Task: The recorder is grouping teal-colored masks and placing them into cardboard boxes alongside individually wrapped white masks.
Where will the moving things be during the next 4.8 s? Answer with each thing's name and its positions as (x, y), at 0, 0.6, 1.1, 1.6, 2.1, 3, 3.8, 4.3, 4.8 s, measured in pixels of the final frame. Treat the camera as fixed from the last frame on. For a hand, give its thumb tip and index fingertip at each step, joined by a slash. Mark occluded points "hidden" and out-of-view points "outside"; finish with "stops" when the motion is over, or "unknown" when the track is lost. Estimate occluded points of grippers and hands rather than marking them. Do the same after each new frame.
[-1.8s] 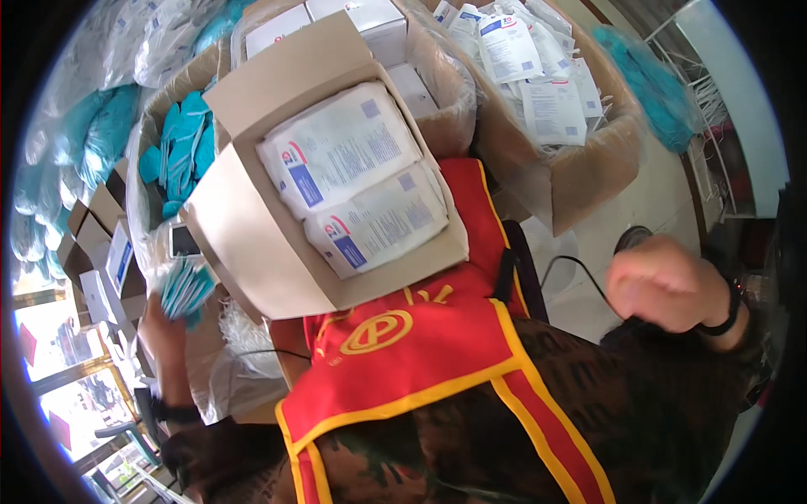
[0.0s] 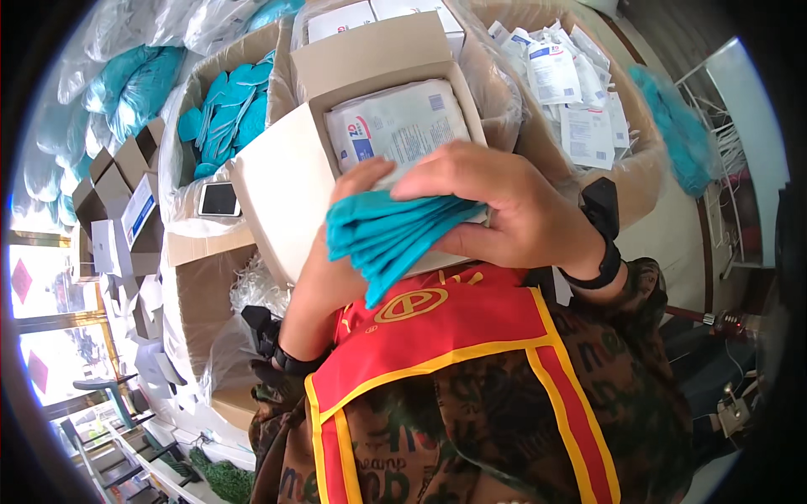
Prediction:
stack of teal masks with white straps: (393, 234) (462, 130) (457, 119) (471, 116) (444, 138) (406, 196) (424, 311) (338, 192) (372, 198)
left hand: (409, 246)/(398, 193) (308, 209)/(305, 202) (231, 238)/(264, 197) (300, 232)/(298, 207) (353, 199)/(354, 161) (355, 221)/(361, 188) (380, 359)/(378, 345) (316, 248)/(307, 230) (343, 228)/(334, 208)
right hand: (435, 238)/(404, 187) (472, 109)/(454, 83) (474, 91)/(459, 71) (486, 91)/(468, 70) (451, 114)/(433, 90) (423, 257)/(409, 240) (514, 429)/(527, 391) (472, 165)/(455, 177) (440, 272)/(426, 259)

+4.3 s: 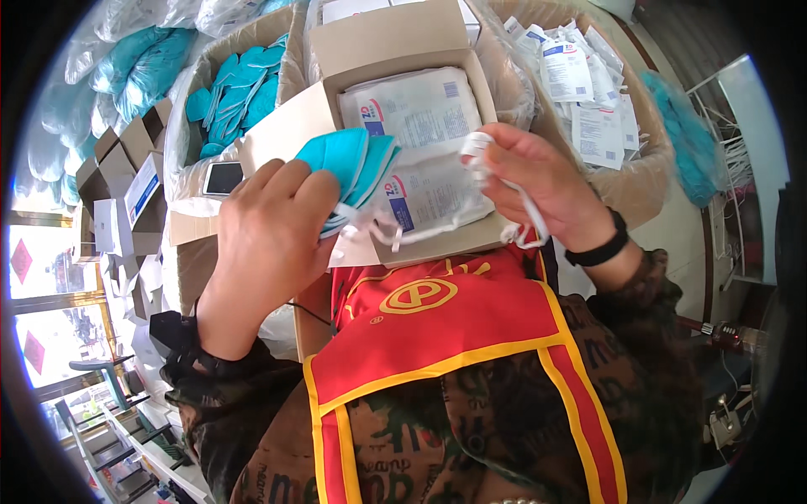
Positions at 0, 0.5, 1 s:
stack of teal masks with white straps: (347, 170) (381, 179) (425, 299)
left hand: (321, 227)/(313, 207) (350, 209)/(342, 186) (384, 345)/(381, 328)
right hand: (485, 149)/(467, 162) (448, 256)/(433, 244) (514, 423)/(507, 397)

